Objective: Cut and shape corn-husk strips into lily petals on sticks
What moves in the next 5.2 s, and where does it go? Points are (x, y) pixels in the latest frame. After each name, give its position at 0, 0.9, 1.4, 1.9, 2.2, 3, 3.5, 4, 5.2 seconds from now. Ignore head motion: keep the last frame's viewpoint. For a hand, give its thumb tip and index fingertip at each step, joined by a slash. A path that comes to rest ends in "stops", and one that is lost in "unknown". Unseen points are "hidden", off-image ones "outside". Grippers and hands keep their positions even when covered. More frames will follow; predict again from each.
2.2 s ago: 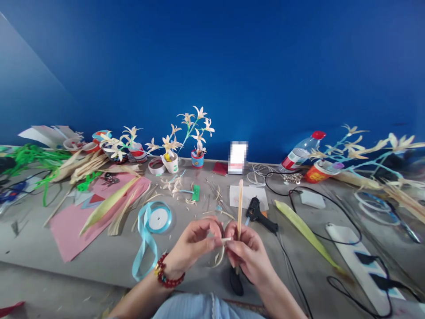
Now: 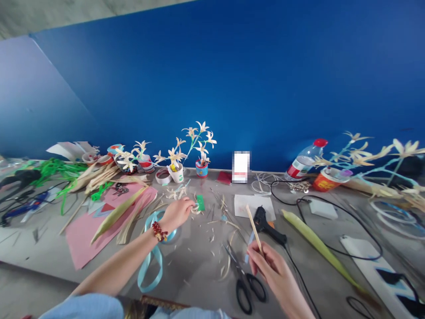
wooden stick: (259, 244) hidden hidden (264, 286) (273, 285) (267, 281) (258, 268) (273, 292) (273, 292)
dried corn husk: (131, 219) (131, 219) (131, 219) (127, 218) (118, 216) (197, 243) (206, 250) (206, 250) (209, 252)
left hand: (190, 206)/(195, 209) (138, 242)/(142, 226) (145, 265)/(151, 262) (126, 230)/(125, 232) (114, 228)/(112, 230) (199, 253)/(199, 255) (212, 262)/(210, 266) (210, 260)/(208, 264) (250, 237)/(246, 227)

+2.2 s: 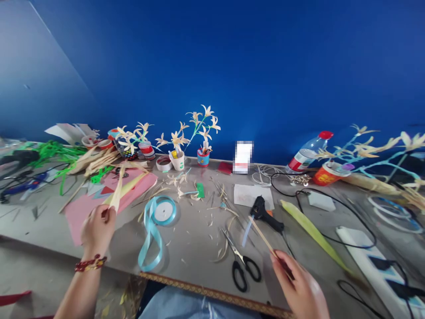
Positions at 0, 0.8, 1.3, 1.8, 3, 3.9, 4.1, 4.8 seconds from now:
wooden stick: (274, 253) (266, 253) (258, 240) (274, 257) stops
dried corn husk: (117, 195) (198, 218) (208, 222) stops
black hot glue gun: (264, 214) (264, 214) (264, 214) (264, 214) (265, 212) (253, 216) (250, 225) (252, 228)
left hand: (113, 208)/(111, 210) (198, 233)/(198, 235) (211, 240)/(208, 245) (209, 239)/(206, 243) (247, 223)/(244, 214) (257, 226)/(252, 228) (248, 236)/(247, 237) (248, 242)/(244, 243)
right hand: (274, 260)/(272, 255) (276, 269)/(270, 259) (263, 241)/(259, 235) (271, 223)/(268, 213) (273, 219)/(268, 210) (267, 232)/(268, 226) (287, 237)/(288, 231) (282, 247)/(284, 243)

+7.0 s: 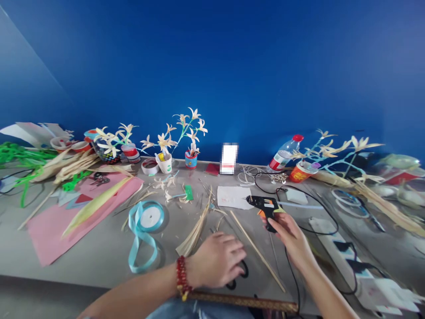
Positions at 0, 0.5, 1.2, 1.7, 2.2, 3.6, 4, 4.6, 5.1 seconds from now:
dried corn husk: (197, 230) (197, 230) (197, 230) (197, 230) (197, 230) (201, 208) (202, 208) (193, 221) (125, 198)
long narrow corn-husk strip: hidden hidden hidden hidden hidden hidden hidden (221, 214) (243, 209)
black hot glue gun: (266, 208) (261, 214) (253, 215) (250, 215) (248, 209) stops
black-handled scissors: (232, 268) (237, 268) (236, 269) (229, 260) stops
left hand: (247, 274)/(249, 259) (249, 289)/(255, 259) (246, 264)/(242, 262) (247, 269)/(245, 263) (177, 237)/(183, 234) (202, 219)/(199, 225) (202, 222)/(197, 229) (186, 237)/(179, 245) (124, 202)/(118, 202)
right hand: (269, 219)/(269, 216) (268, 225)/(265, 214) (263, 224)/(257, 215) (260, 223)/(254, 213) (238, 254)/(232, 251) (206, 221)/(209, 232) (207, 226)/(212, 234) (230, 215)/(231, 220) (238, 211)/(243, 220)

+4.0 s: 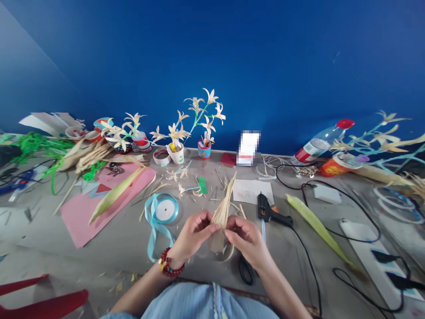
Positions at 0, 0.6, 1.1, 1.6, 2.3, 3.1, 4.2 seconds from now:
wooden stick: (242, 212) (242, 212) (242, 212) (242, 212) (242, 212) (242, 212) (259, 229)
dried corn husk: (221, 218) (213, 236) (138, 195) (131, 201) stops
long narrow corn-husk strip: hidden (239, 214) (267, 214) (259, 219) (243, 209) (244, 210) (255, 208)
left hand: (219, 224)/(213, 230) (203, 245)/(196, 249) (138, 197)/(133, 196) (235, 229)/(231, 240) (229, 232)/(227, 240) (220, 222)/(217, 232) (223, 225)/(222, 235)
right hand: (224, 229)/(230, 237) (249, 216)/(249, 221) (262, 217)/(265, 226) (242, 225)/(238, 225) (244, 225)/(240, 230) (261, 229)/(263, 233) (256, 228)/(257, 233)

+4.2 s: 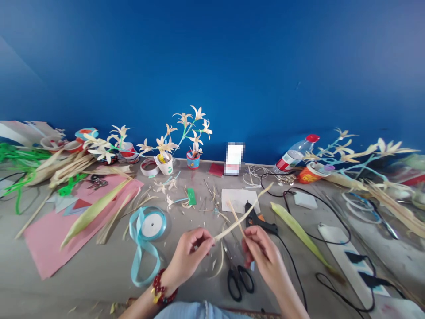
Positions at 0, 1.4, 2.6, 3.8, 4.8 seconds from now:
wooden stick: (246, 239) (212, 243) (212, 250) (215, 246) (216, 259)
long narrow corn-husk strip: (242, 218) (233, 236) (212, 239) (226, 238) (214, 254)
left hand: (212, 238)/(211, 249) (209, 244)/(208, 254) (206, 248)/(206, 255) (209, 245)/(205, 250) (209, 256)/(209, 263)
right hand: (244, 239)/(245, 244) (214, 244)/(219, 264) (214, 244)/(220, 270) (217, 249)/(219, 263) (219, 254)/(229, 280)

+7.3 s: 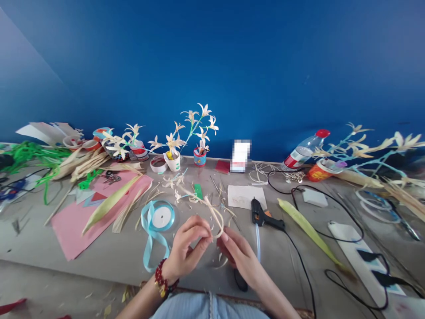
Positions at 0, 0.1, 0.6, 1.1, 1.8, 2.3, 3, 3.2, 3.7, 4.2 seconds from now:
wooden stick: (223, 234) (221, 238) (220, 242) (219, 244) (238, 245) (273, 250) (220, 242) (232, 241) (263, 228) (250, 230)
long narrow corn-husk strip: (220, 223) (220, 222) (228, 234) (224, 236) (229, 247) (236, 243) (218, 231) (223, 241) (212, 216) (207, 212)
left hand: (207, 236)/(209, 242) (207, 234)/(209, 240) (212, 240)/(215, 246) (212, 242)/(215, 248) (205, 237)/(206, 244) (200, 235)/(200, 243) (212, 240)/(216, 244) (207, 237)/(209, 242) (193, 224)/(196, 233) (196, 227)/(198, 233)
right hand: (221, 234)/(220, 249) (219, 238)/(221, 256) (219, 236)/(227, 261) (219, 241)/(227, 265) (243, 242)/(252, 270) (277, 242)/(284, 271) (222, 235)/(229, 264) (232, 236)/(240, 265) (257, 223)/(251, 218) (249, 230)/(245, 211)

